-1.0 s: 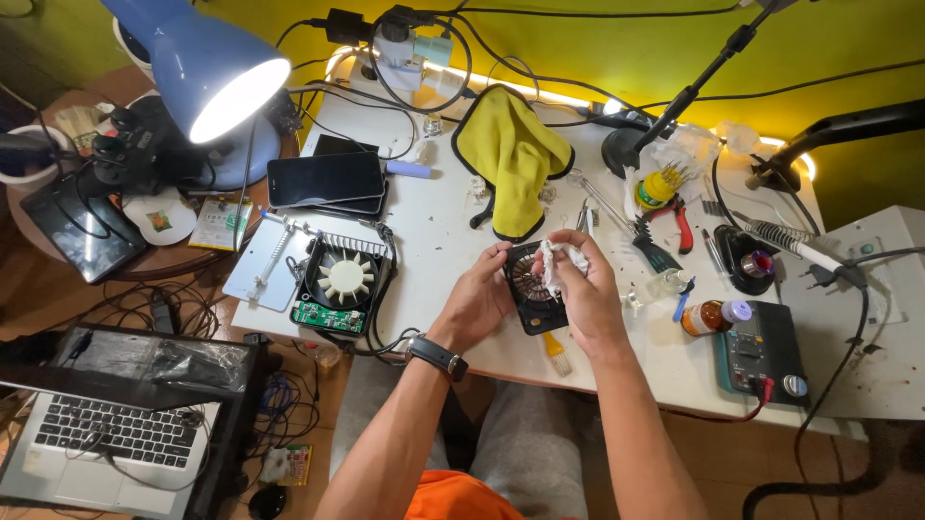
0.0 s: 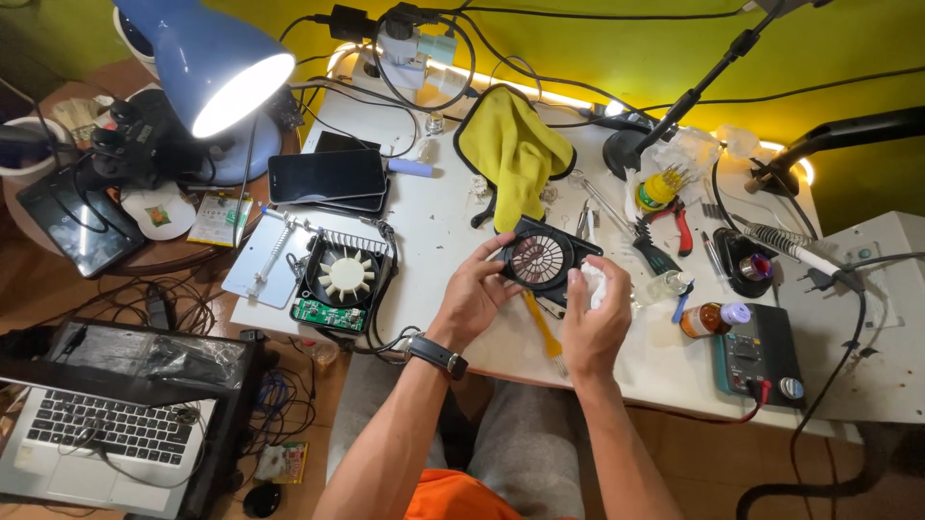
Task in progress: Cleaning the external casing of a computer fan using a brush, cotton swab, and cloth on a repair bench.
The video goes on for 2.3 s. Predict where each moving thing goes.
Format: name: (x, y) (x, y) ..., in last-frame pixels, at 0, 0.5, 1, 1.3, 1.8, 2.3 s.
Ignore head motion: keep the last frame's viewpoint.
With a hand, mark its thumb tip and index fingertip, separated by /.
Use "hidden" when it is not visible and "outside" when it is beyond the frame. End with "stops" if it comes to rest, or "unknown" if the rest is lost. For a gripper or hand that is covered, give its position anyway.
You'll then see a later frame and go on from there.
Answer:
black fan casing with round grille: (543, 261) (553, 256) (528, 246) (530, 244) (522, 248) (523, 247)
crumpled white wipe: (594, 283) (642, 257) (571, 268) (569, 261) (551, 269) (550, 275)
left hand: (503, 263)/(509, 232) (535, 284)/(529, 251) (533, 282)/(529, 250) stops
right hand: (577, 272)/(593, 258) (629, 241)/(642, 228) (565, 258)/(571, 254) (561, 253)/(565, 247) (547, 264)/(548, 266) (542, 273)/(538, 272)

